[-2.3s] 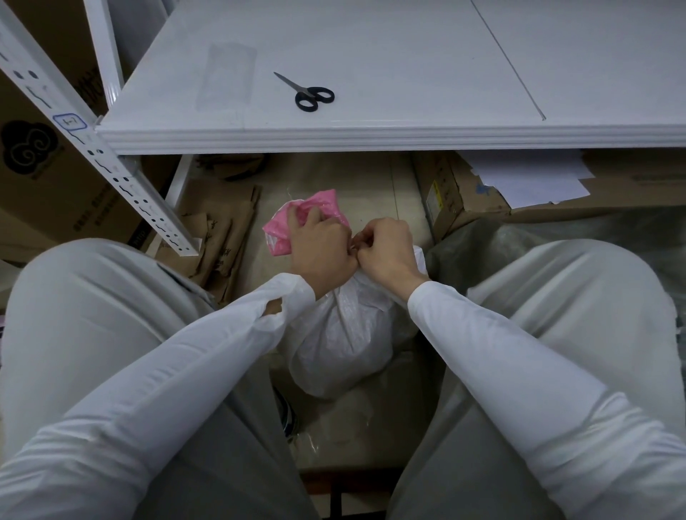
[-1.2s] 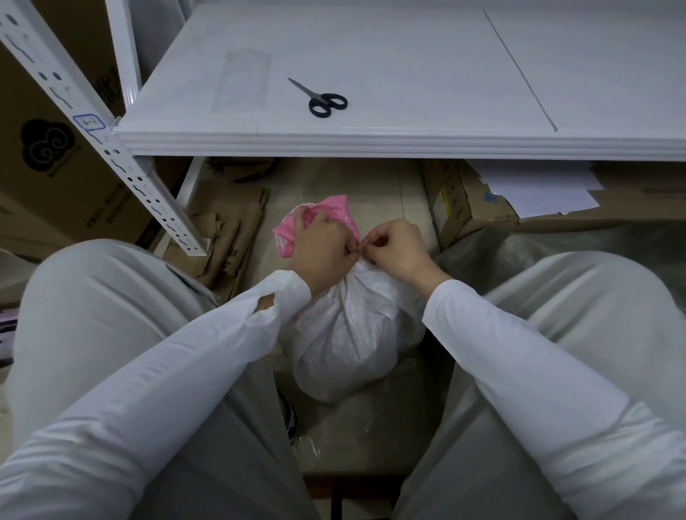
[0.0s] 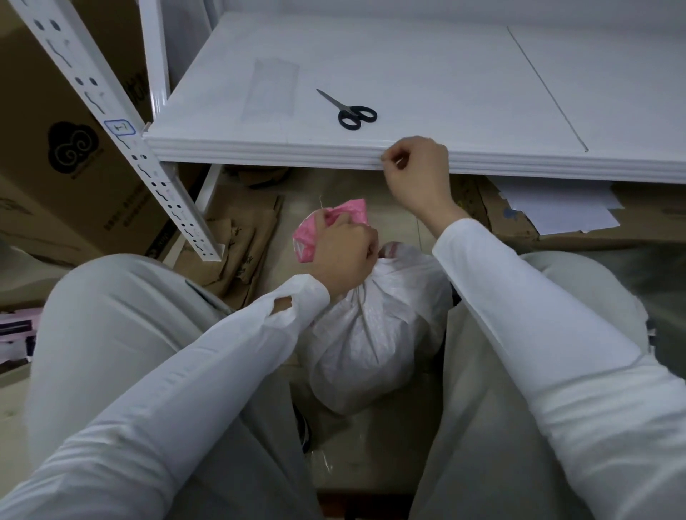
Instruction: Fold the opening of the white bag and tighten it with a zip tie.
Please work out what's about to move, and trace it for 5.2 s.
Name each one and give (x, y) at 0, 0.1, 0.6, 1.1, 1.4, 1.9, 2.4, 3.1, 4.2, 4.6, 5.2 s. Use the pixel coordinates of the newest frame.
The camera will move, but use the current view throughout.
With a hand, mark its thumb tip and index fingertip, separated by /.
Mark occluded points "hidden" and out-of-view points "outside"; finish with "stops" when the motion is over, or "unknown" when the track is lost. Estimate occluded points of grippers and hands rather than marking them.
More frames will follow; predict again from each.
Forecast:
white bag with pink top: (370, 322) (368, 319) (362, 314) (361, 313) (362, 313) (359, 315) (356, 314) (356, 316) (359, 318) stops
black-handled scissors: (349, 111) (349, 111) (346, 114) (376, 133) (391, 148) (438, 197) (411, 246) (406, 262) (393, 259) stops
left hand: (374, 245)/(367, 258) (367, 241)/(364, 252) (356, 233)/(355, 246) (366, 238)/(359, 245) (359, 238)/(353, 247) (348, 238)/(347, 243) (351, 236)/(350, 242) (348, 239)/(348, 242) (363, 249)/(362, 249) (366, 252)/(366, 251) (367, 254)/(367, 252)
right hand: (387, 158)/(380, 162) (388, 147)/(381, 146) (355, 116)/(363, 125) (389, 140)/(401, 121) (395, 156)/(410, 152) (433, 217)/(429, 216) (416, 269)/(418, 267) (401, 285)/(424, 270) (397, 269)/(402, 248) (402, 264)/(407, 254) (391, 285)/(408, 261)

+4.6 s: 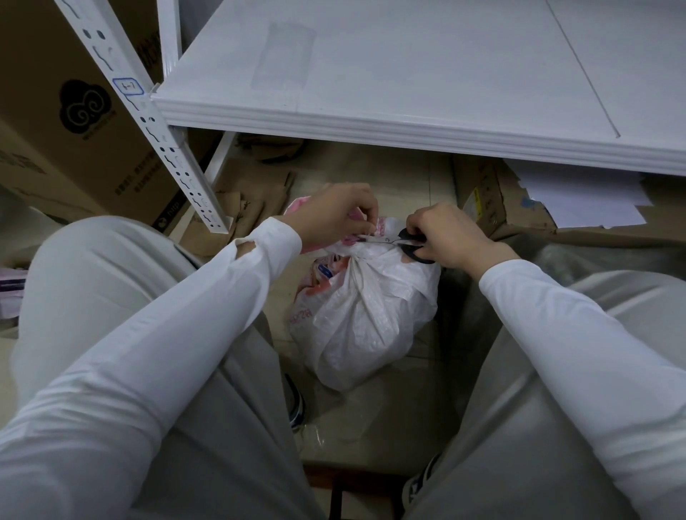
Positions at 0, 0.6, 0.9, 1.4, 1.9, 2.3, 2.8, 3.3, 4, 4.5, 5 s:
black-handled scissors: (399, 242) (399, 245) (396, 243) (401, 247) (432, 218) (438, 140) (413, 99) (403, 85) (393, 94) (369, 85) (369, 85)
left hand: (371, 230)/(370, 229) (372, 232)/(371, 231) (372, 232)/(373, 233) (370, 226)/(371, 226) (361, 183)/(361, 186) (345, 109)/(345, 106) (318, 83)/(322, 76) (314, 81)/(312, 70) (328, 60)/(334, 64) (343, 61)/(346, 66) (357, 91)/(348, 97)
right hand: (407, 246)/(414, 236) (394, 266)/(414, 244) (393, 265)/(412, 243) (402, 260)/(418, 248) (417, 246)/(453, 229) (427, 159)/(453, 170) (412, 110)/(430, 114) (397, 95)/(411, 91) (399, 94)/(410, 83) (360, 91)/(372, 107) (350, 271)/(368, 225)

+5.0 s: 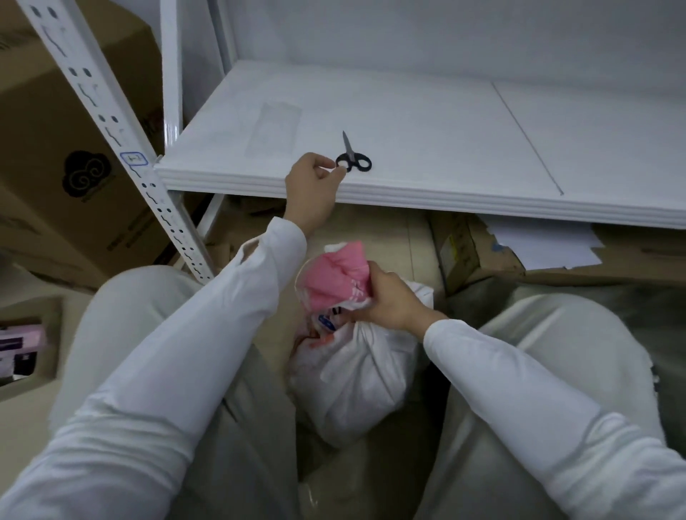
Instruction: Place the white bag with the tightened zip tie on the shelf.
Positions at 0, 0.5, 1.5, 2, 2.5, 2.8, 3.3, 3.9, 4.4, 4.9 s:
white bag with pink top: (354, 352) (371, 302) (572, 163) (598, 119) (596, 95) (622, 76) (660, 43) outside outside outside
left hand: (341, 164)/(333, 168) (356, 176)/(361, 174) (645, 48)/outside (619, 191)/outside outside outside (641, 98)/(632, 12) (681, 79)/outside (680, 59)/outside (658, 111)/(668, 59)
right hand: (340, 319)/(354, 275) (389, 231)/(404, 202) outside outside (649, 91)/outside (595, 117)/outside (664, 84)/outside outside (657, 83)/outside (654, 108)/outside

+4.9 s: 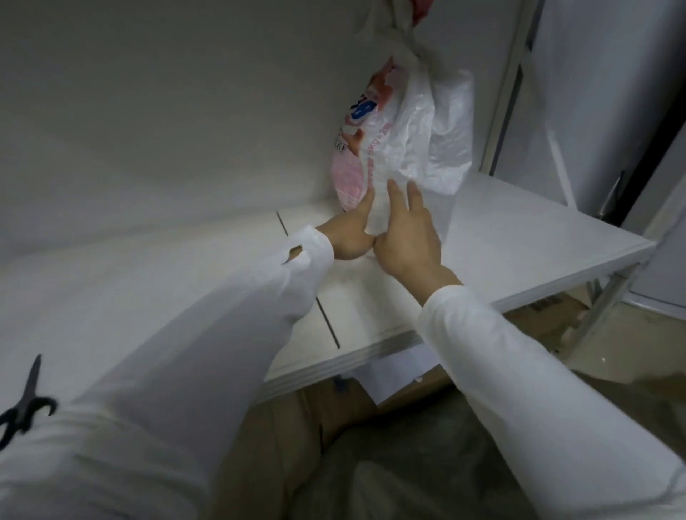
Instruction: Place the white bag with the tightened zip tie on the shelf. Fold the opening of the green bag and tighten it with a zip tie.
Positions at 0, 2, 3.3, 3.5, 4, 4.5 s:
white bag with pink top: (405, 145) (401, 177) stops
green woven bag: (413, 461) (481, 518) outside outside outside outside
left hand: (386, 234)/(372, 185) (496, 427)/(491, 414) unknown
right hand: (381, 233)/(396, 177) (543, 423)/(551, 428) outside outside outside outside

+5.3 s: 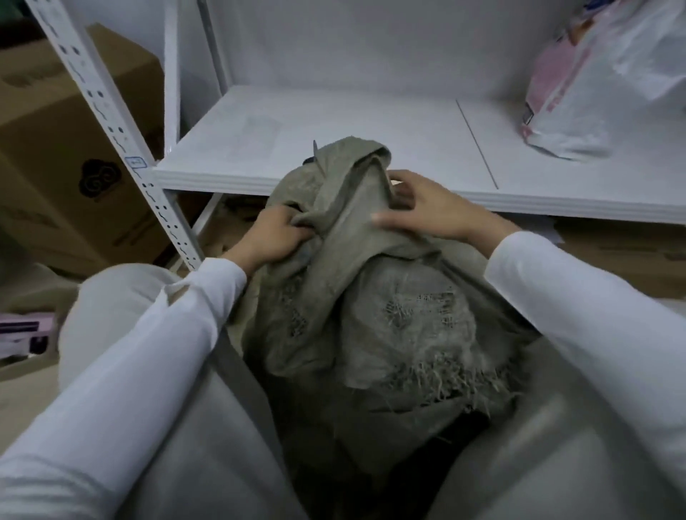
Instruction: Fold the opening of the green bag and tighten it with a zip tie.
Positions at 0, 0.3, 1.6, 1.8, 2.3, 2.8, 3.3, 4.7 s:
green woven bag: (381, 316) (390, 308) (390, 303) (390, 288) (397, 273) (364, 291) (376, 294) (373, 291)
left hand: (316, 231)/(310, 232) (348, 173)/(356, 173) (294, 197)/(283, 157) (342, 153)/(352, 163) (397, 246)/(380, 223) (261, 146)/(276, 157) (338, 216)/(356, 192) (318, 191)/(340, 183)
right hand: (367, 217)/(376, 184) (396, 243)/(397, 233) (386, 274)/(380, 230) (422, 183)/(415, 187) (441, 166)/(434, 171) (391, 242)/(390, 225) (468, 195)/(475, 193) (422, 189)/(416, 181)

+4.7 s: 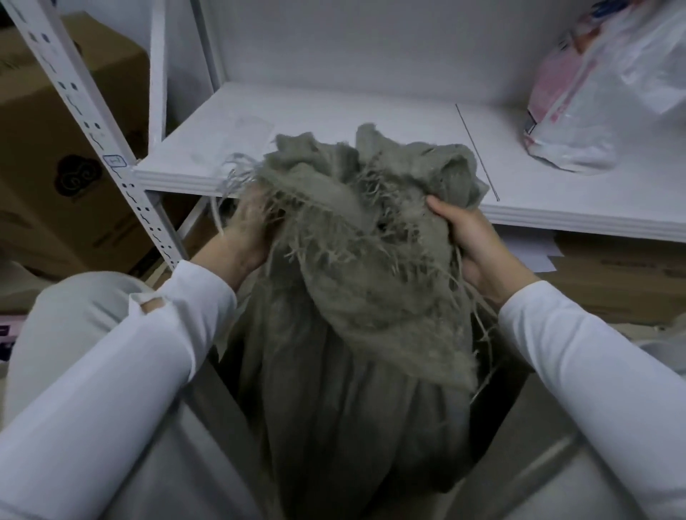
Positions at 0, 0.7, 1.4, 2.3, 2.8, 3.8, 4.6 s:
green woven bag: (364, 311) (357, 307) (386, 296) (383, 283) (383, 283) (381, 301) (364, 340)
left hand: (307, 201)/(331, 194) (322, 178)/(345, 190) (413, 293)/(386, 227) (389, 218)/(383, 193) (402, 248)/(393, 237) (423, 241)/(420, 246) (357, 269)/(390, 258)
right hand: (420, 202)/(413, 193) (377, 267)/(362, 254) (416, 171)/(408, 177) (355, 271)/(350, 257) (385, 187)/(387, 170) (353, 275)/(357, 262) (382, 317)/(355, 306)

